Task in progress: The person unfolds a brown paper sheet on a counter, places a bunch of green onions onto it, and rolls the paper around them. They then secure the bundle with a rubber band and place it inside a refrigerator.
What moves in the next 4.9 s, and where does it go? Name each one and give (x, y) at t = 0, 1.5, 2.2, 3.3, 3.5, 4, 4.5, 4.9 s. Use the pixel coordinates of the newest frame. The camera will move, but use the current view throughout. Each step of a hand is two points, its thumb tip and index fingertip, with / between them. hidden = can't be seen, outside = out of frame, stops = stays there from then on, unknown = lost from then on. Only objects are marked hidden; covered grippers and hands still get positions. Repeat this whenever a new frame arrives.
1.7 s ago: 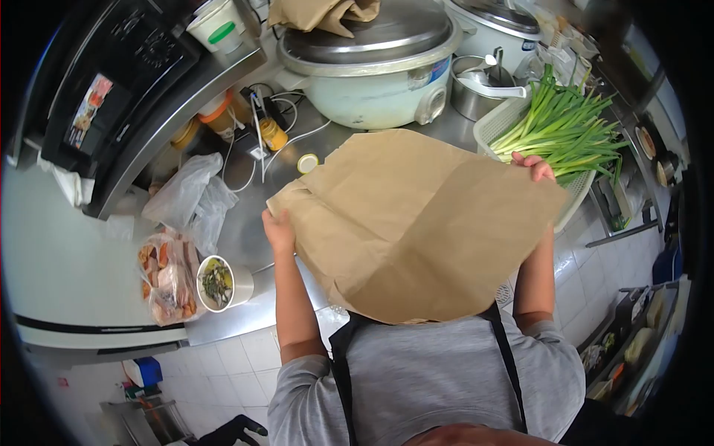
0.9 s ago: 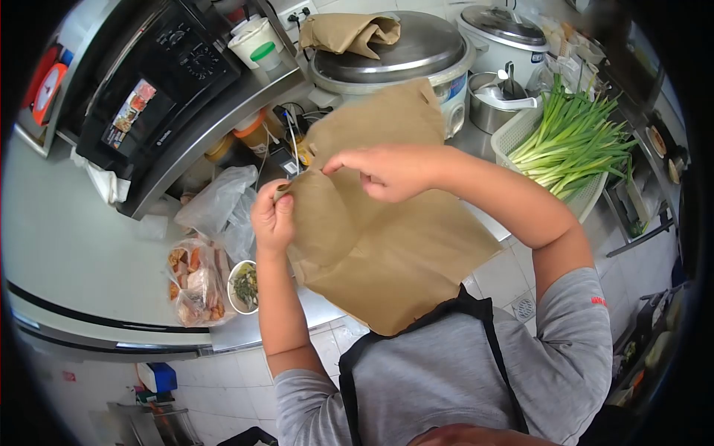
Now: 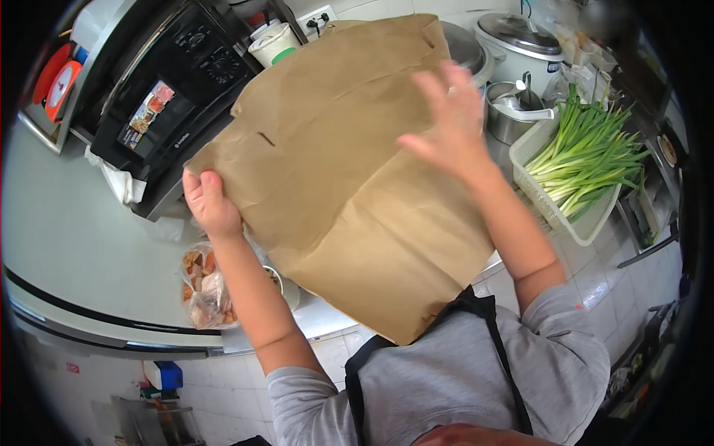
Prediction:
brown paper sheet: (351, 184) (364, 177) (364, 174) (449, 163) (423, 142) (418, 154) (430, 166) (408, 166)
left hand: (205, 174)/(205, 149) (197, 129)/(216, 105) (203, 86)/(192, 74) (353, 141)/(350, 136) (330, 146)/(329, 144) (230, 128)/(211, 109) (411, 211)/(396, 210) (360, 205)/(358, 215)
right hand: (410, 136)/(425, 72) (326, 142)/(272, 123) (280, 46)/(288, 36) (407, 122)/(386, 81) (426, 170)/(418, 144) (450, 171)/(442, 170) (457, 176)/(442, 178) (508, 170)/(500, 171)

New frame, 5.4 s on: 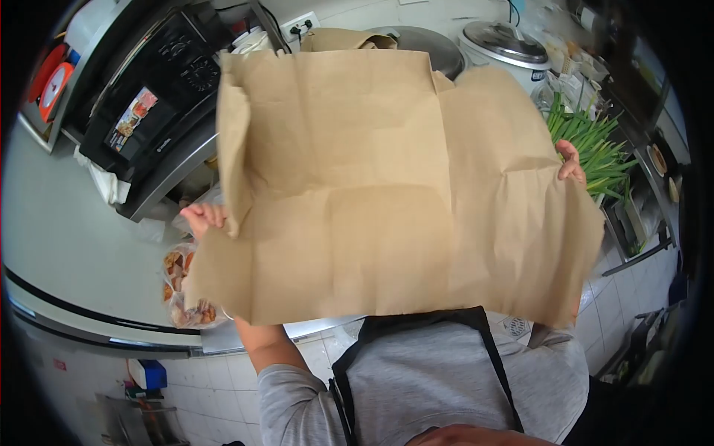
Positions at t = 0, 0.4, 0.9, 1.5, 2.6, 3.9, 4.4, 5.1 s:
brown paper sheet: (390, 190) (386, 197) (382, 212) (437, 226) (397, 260) (437, 247) (449, 242) (416, 213)
bunch of green onions: (589, 151) (589, 151) (589, 151) (589, 151) (589, 151) (589, 151) (589, 151) (569, 164)
left hand: (179, 211)/(199, 209) (176, 254)/(191, 245) (189, 288)/(200, 274) (263, 303)/(283, 288) (184, 322)/(183, 313) (435, 283)/(433, 255) (533, 192)/(522, 198) (534, 167)/(510, 173)
right hand: (561, 172)/(560, 178) (569, 177)/(570, 183) (570, 168)/(571, 171) (583, 215)/(581, 216) (546, 328)/(554, 325) (451, 355)/(452, 349) (578, 184)/(563, 186) (557, 188)/(547, 199)

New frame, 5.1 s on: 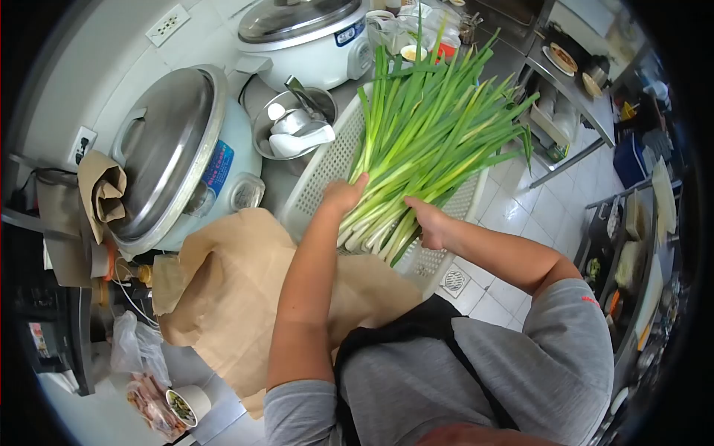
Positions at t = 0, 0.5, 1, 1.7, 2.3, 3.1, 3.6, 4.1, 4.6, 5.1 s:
brown paper sheet: (262, 295) (262, 295) (262, 295) (262, 295) (262, 295) (262, 295) (259, 300) (253, 322) (257, 315) (260, 300)
bunch of green onions: (422, 145) (423, 142) (426, 148) (390, 159) (175, 409) (253, 384) (250, 378) (235, 381) (224, 383) (208, 368)
left hand: (367, 174)/(343, 187) (380, 178)/(386, 196) (393, 184)/(390, 183) (386, 311)/(291, 218) (276, 379)/(223, 365) (297, 331)/(304, 312) (326, 387)/(334, 380) (261, 379)/(264, 357) (306, 358)/(266, 327) (294, 347)/(269, 314)
right hand: (405, 198)/(398, 210) (404, 178)/(384, 189) (407, 176)/(386, 179) (480, 188)/(381, 157) (230, 413)/(198, 373) (286, 342)/(273, 328) (284, 328)/(265, 313) (293, 331)/(277, 324) (281, 328)/(265, 315) (290, 278)/(280, 242)

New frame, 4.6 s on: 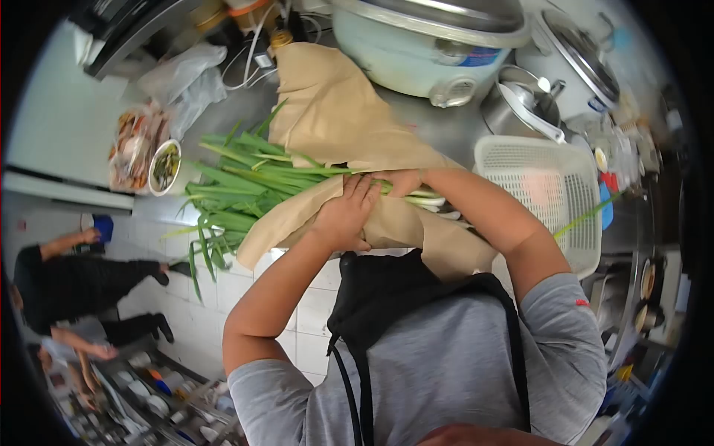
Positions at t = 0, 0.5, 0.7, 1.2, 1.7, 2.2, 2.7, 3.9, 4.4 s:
brown paper sheet: (363, 167) (378, 159) (388, 156) (379, 153) (362, 153) (368, 148) (389, 150) (397, 149) (384, 150)
bunch of green onions: (279, 184) (285, 158) (292, 157) (282, 164) (280, 175) (280, 174) (284, 171) (291, 164) (283, 165)
white plastic basket: (539, 201) (539, 201) (539, 201) (539, 201) (539, 201) (539, 201) (539, 201) (591, 228) (584, 214)
single green onion leaf: (583, 217) (583, 217) (583, 217) (587, 213) (348, 154) hidden hidden hidden hidden
left hand: (367, 243)/(376, 184) (372, 224)/(381, 177) (374, 227)/(382, 180) (373, 228)/(384, 179) (372, 237)/(376, 186) (374, 235)/(374, 180) (377, 231)/(374, 182) (378, 229)/(378, 178) (378, 225)/(373, 178)
right hand: (376, 199)/(366, 174) (508, 179)/(509, 151) (565, 275)/(590, 274) (568, 209)/(570, 218) (387, 186)/(371, 151) (374, 160)/(367, 152) (533, 149)/(552, 121) (599, 285)/(597, 280) (582, 263)/(571, 249)

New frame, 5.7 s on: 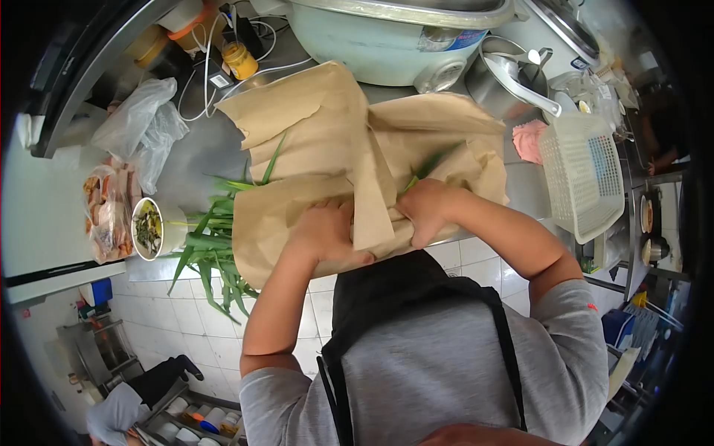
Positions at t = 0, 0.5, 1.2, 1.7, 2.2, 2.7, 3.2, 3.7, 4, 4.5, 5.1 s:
brown paper sheet: (363, 173) (353, 153) (346, 157) (339, 150) (347, 166) (373, 166) (368, 157) (370, 159) (369, 160) (367, 146) (369, 154)
bunch of green onions: (218, 240) (222, 222) (218, 222) (210, 230) (220, 237) (245, 198) (309, 191) (324, 170) (332, 170) (260, 173) (310, 142)
left hand: (366, 258)/(354, 204) (360, 189)/(350, 188) (302, 182)/(296, 184) (229, 168)/(240, 166) (217, 256)/(232, 233) (269, 240)/(261, 205) (316, 235)/(303, 194) (306, 217)/(308, 196) (304, 207)/(306, 191) (312, 228)/(299, 164) (305, 193)/(301, 165)
right hand: (427, 239)/(413, 217) (400, 212)/(363, 174) (353, 232)/(328, 182) (305, 226)/(274, 177) (314, 244)/(279, 229) (316, 239)/(294, 223) (284, 155)/(277, 147) (337, 255)/(282, 202) (336, 237)/(303, 193) (322, 197)/(315, 187) (382, 198)/(338, 156)

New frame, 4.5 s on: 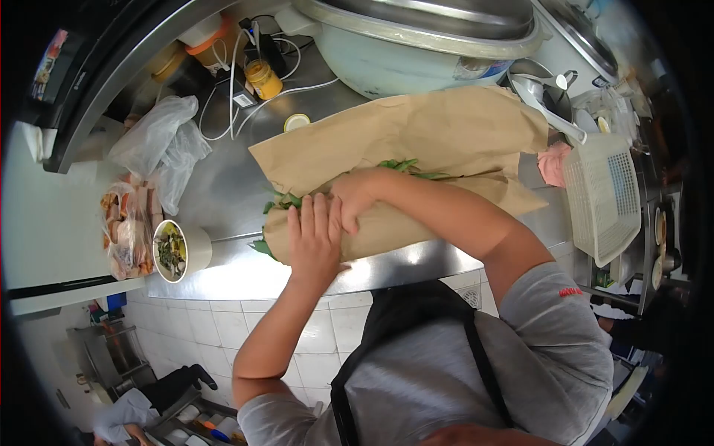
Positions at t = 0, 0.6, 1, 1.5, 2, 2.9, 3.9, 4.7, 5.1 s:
brown paper sheet: (402, 178) (404, 187) (393, 170) (400, 176) (395, 193) (520, 179) hidden hidden (293, 393)
bunch of green onions: (292, 204) (344, 173) (250, 201) (256, 228) (245, 202) outside hidden hidden (193, 391)
red rubber band: hidden hidden hidden hidden hidden (450, 186) (444, 143) (423, 237) hidden
left hand: (345, 260)/(334, 197) (340, 226)/(333, 195) (363, 142)/(350, 127) (376, 172)/(363, 162) (378, 232)/(388, 227) (531, 290)/(508, 177) (452, 150)/(454, 143) (429, 238)/(428, 234) (297, 401)/(284, 392)
right hand: (357, 231)/(348, 218) (416, 231)/(375, 190) (418, 199)/(379, 152) (418, 184)/(387, 143) (412, 206)/(392, 163) (554, 277)/(544, 195) unknown

